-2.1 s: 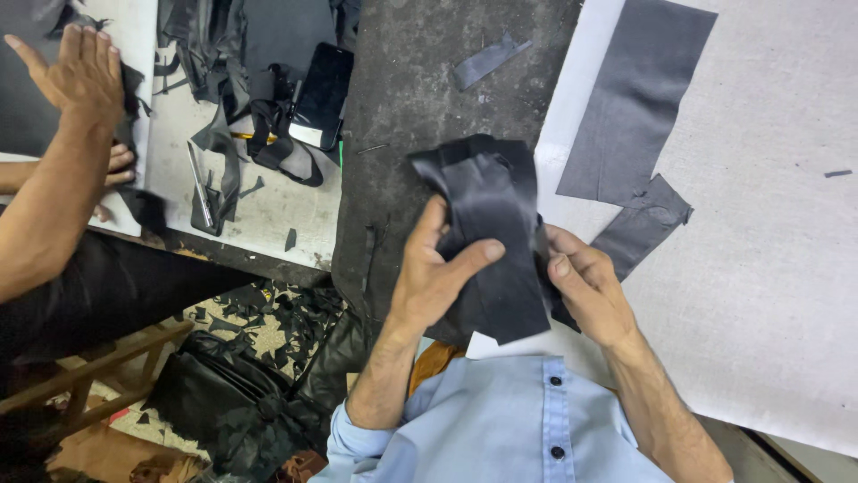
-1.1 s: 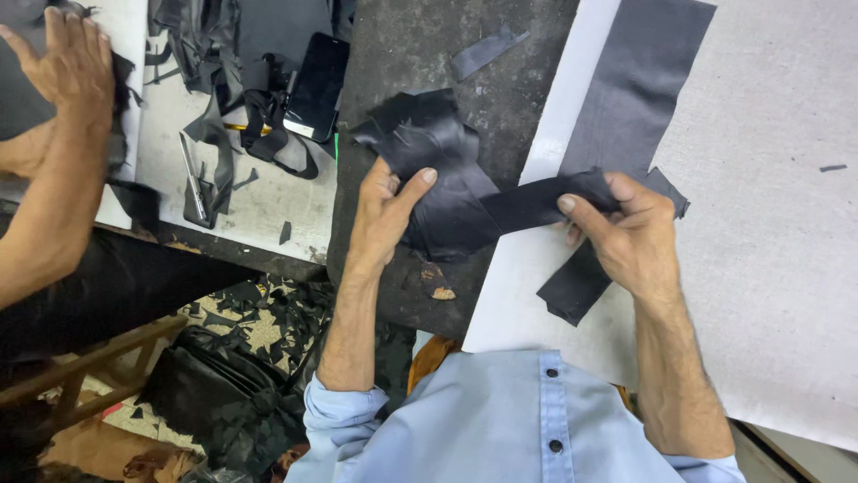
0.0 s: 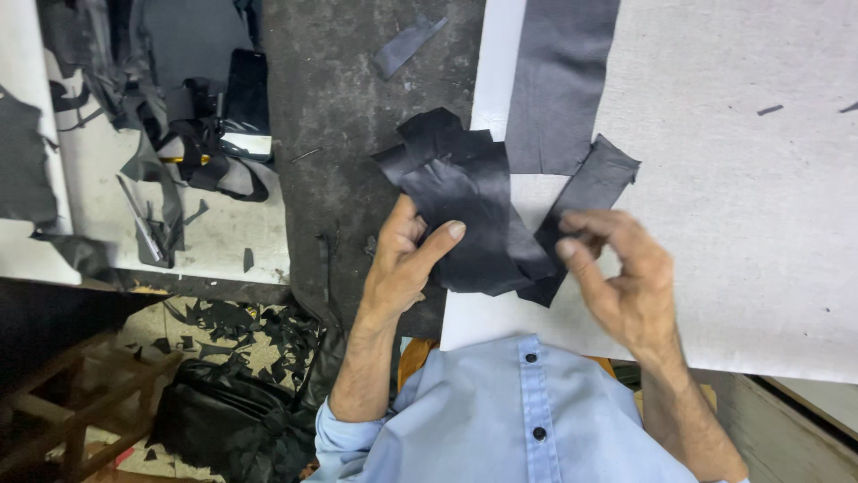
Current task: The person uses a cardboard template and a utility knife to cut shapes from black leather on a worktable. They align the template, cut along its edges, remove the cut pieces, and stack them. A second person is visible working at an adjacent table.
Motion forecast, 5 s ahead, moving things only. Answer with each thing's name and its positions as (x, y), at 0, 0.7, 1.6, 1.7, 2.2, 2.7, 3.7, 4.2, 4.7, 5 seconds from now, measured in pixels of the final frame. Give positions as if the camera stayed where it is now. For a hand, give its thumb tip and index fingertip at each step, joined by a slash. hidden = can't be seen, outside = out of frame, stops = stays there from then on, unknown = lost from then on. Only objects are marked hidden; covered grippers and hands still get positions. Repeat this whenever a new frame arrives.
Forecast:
bundle of black leather pieces: (463, 208) (470, 207) (440, 224) (439, 225) (450, 227) (458, 191) stops
black leather strip: (469, 221) (497, 226) (577, 220) (573, 225) (589, 201) hidden hidden hidden hidden hidden
black leather strip: hidden hidden (458, 230) (458, 230) (481, 227) (550, 192) (589, 191) (589, 191) hidden hidden
black leather strip: hidden hidden hidden hidden hidden (460, 231) (454, 217) (489, 268) (560, 234) (550, 250)
left hand: (456, 228)/(451, 184) (469, 242)/(450, 185) (428, 255)/(412, 200) (428, 254)/(412, 199) (460, 254)/(436, 207) (453, 220)/(438, 155) (424, 189)/(428, 147) (432, 195)/(430, 151) (433, 206)/(426, 151) (441, 213)/(425, 152)
right hand: (559, 242)/(568, 214) (529, 260)/(538, 254) (576, 270)/(584, 241) (567, 284)/(574, 253) (500, 258)/(515, 229) (561, 212)/(564, 204) (519, 226)/(528, 189) (535, 262)/(531, 254) (595, 192)/(607, 170) (535, 187)/(551, 144)

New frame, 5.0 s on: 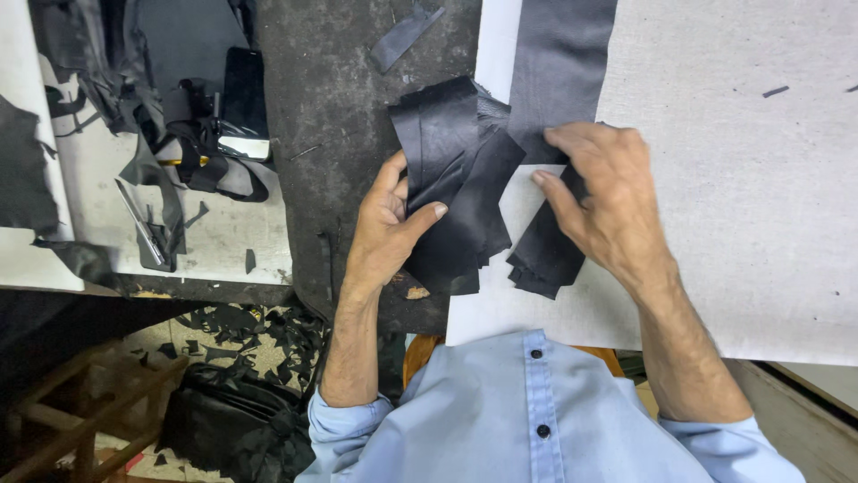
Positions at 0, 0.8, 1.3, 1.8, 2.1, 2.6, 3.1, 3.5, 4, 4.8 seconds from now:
black leather strip: (476, 201) (463, 213) (542, 235) (563, 220) (580, 210) (573, 184) (573, 184) hidden hidden hidden
black leather strip: hidden hidden hidden hidden hidden (447, 238) (505, 214) (591, 203) (578, 212) (599, 181)
black leather strip: hidden hidden hidden hidden hidden hidden hidden hidden (449, 177) (475, 179)
left hand: (442, 207)/(424, 146) (438, 198)/(420, 143) (434, 196)/(417, 141) (426, 186)/(418, 147) (426, 188)/(420, 149) (394, 185)/(417, 151) (408, 187)/(419, 152) (421, 190)/(419, 152) (422, 194)/(418, 151) (446, 205)/(423, 157)
right hand: (536, 178)/(551, 133) (505, 179)/(520, 167) (599, 201)/(613, 175) (619, 170)/(630, 139) (615, 172)/(647, 113) (453, 229)/(474, 208) (526, 200)/(536, 190) (611, 213)/(635, 157) (587, 237)/(626, 184) (482, 169)/(499, 163)

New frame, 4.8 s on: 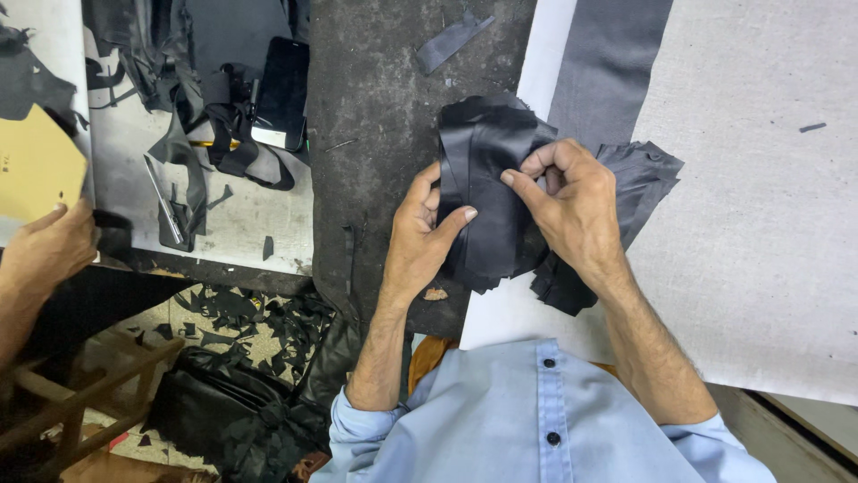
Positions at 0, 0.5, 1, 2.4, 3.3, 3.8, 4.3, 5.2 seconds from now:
bundle of black leather pieces: (483, 190) (498, 179) stops
black leather strip: (503, 188) (621, 217) (608, 244) hidden hidden hidden hidden hidden
black leather strip: hidden (491, 190) (491, 190) (599, 249) (634, 199) (634, 199) (634, 199) hidden
black leather strip: hidden hidden hidden (508, 190) (508, 190) (522, 189) (565, 270) (649, 220)
left hand: (472, 211)/(453, 161) (569, 286)/(533, 214) (579, 309)/(558, 315) (562, 309)/(549, 311) (519, 300)/(507, 289) (509, 254)/(496, 220) (574, 306)/(563, 286) (512, 221)/(488, 195)
right hand: (511, 179)/(528, 174) (633, 217)/(659, 171) (643, 197)/(685, 166) (627, 235)/(650, 201) (526, 214)/(548, 200) (522, 215)/(538, 212) (583, 266)/(592, 255) (600, 216)/(622, 200)

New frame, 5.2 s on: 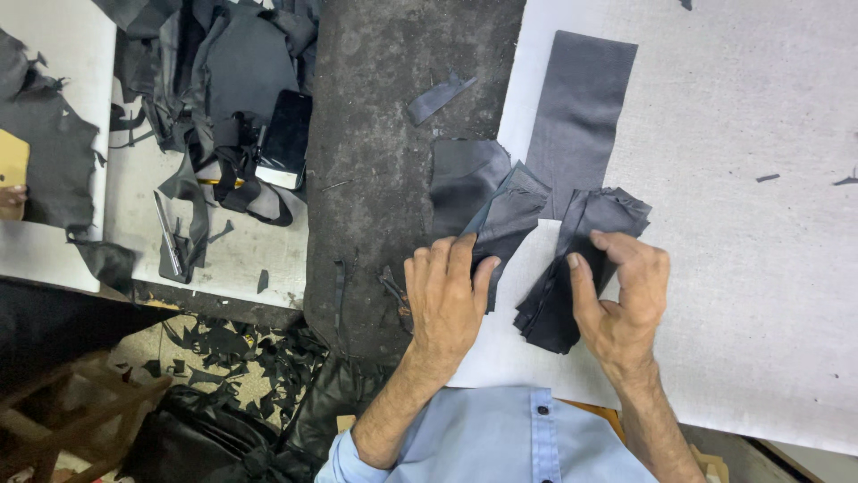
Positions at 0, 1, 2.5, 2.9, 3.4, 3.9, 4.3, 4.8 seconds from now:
bundle of black leather pieces: (476, 212) (476, 212) (476, 212) (476, 212) (476, 212) (476, 212) (467, 225) (449, 229)
black leather strip: (507, 221) (546, 284) (591, 307) (586, 270) (586, 270) hidden hidden hidden
black leather strip with blue-grey back: hidden (494, 243) (494, 243) (494, 243) (498, 274) (582, 264) (568, 266) (568, 266)
left hand: (495, 261)/(472, 236) (513, 316)/(509, 268) (559, 350)/(551, 332) (501, 279)/(476, 248) (521, 324)/(522, 286) (467, 227)/(427, 205) (464, 213)/(451, 212) (436, 224)/(405, 172)
right hand: (577, 258)/(596, 243) (554, 301)/(560, 272) (620, 287)/(640, 272) (604, 255)/(659, 231) (538, 324)/(541, 284) (607, 234)/(645, 206) (586, 153)/(610, 149) (596, 160)/(610, 164)

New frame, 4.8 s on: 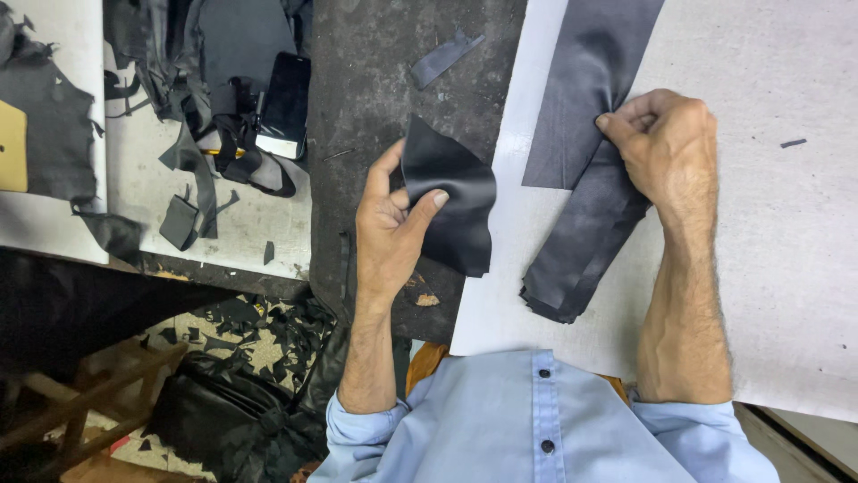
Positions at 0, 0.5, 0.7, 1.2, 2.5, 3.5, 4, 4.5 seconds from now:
bundle of black leather pieces: (452, 197) (482, 179) (442, 161) (465, 197) (574, 239) (587, 253) (562, 264) (557, 279)
stack of black leather strips: (586, 235) (586, 235) (586, 235) (586, 235) (627, 240) (605, 250) (584, 265) (565, 279)
wide black leather rectangle: (590, 87) (605, 127) (511, 170) (459, 198) (555, 234) hidden hidden hidden
black leather strip with blue-grey back: (583, 231) (583, 231) (583, 231) (583, 231) (612, 215) hidden hidden hidden
left hand: (440, 192)/(408, 139) (467, 183)/(434, 128) (456, 181)/(436, 132) (445, 201)/(403, 139) (543, 256)/(532, 201) (519, 233)/(510, 172) (554, 264)/(521, 198) (560, 256)/(512, 179)
right hand: (610, 123)/(623, 127) (640, 128)/(668, 78) (548, 201)/(556, 145) (592, 235)/(635, 204) (592, 263)/(605, 237) (570, 235)/(601, 190) (586, 256)/(573, 222) (571, 277)/(575, 240)

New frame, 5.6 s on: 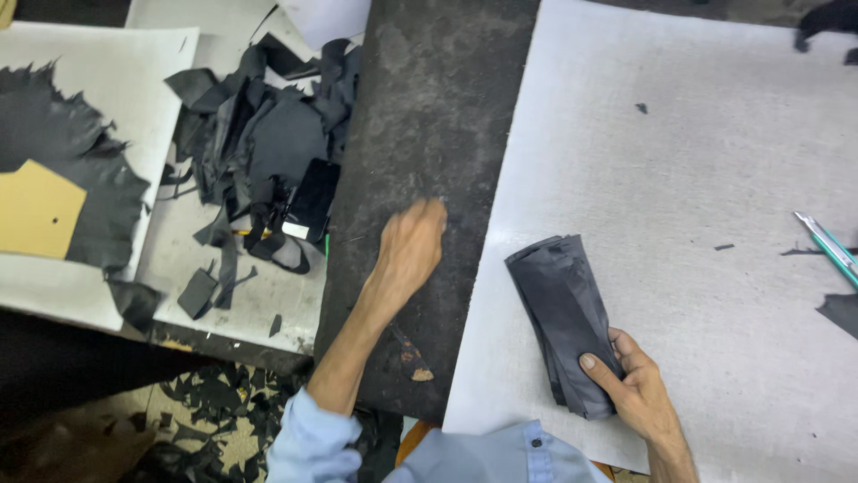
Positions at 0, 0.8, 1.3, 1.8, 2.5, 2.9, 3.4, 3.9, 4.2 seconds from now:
bundle of black leather pieces: (566, 325) (513, 261) (528, 277) (535, 280) (534, 280) (528, 281) (533, 271) (498, 289) (374, 300)
stack of black leather strips: (566, 325) (521, 260) (534, 278) (537, 280) (537, 279) (530, 281) (536, 271) (501, 289) (381, 301)
pile of large blue-grey leather panels: outside outside outside outside outside outside outside (682, 196) (658, 269)
left hand: (436, 224)/(436, 226) (525, 267)/(518, 253) (538, 285)/(524, 263) (545, 292)/(535, 273) (545, 292)/(536, 275) (538, 292)/(531, 275) (539, 275)/(529, 250) (495, 297)/(490, 267) (380, 293)/(377, 265)
right hand: (587, 357)/(591, 338) (570, 278)/(570, 253) outside outside outside outside (775, 27)/(772, 42) (765, 319)/(754, 298) (730, 406)/(703, 402)

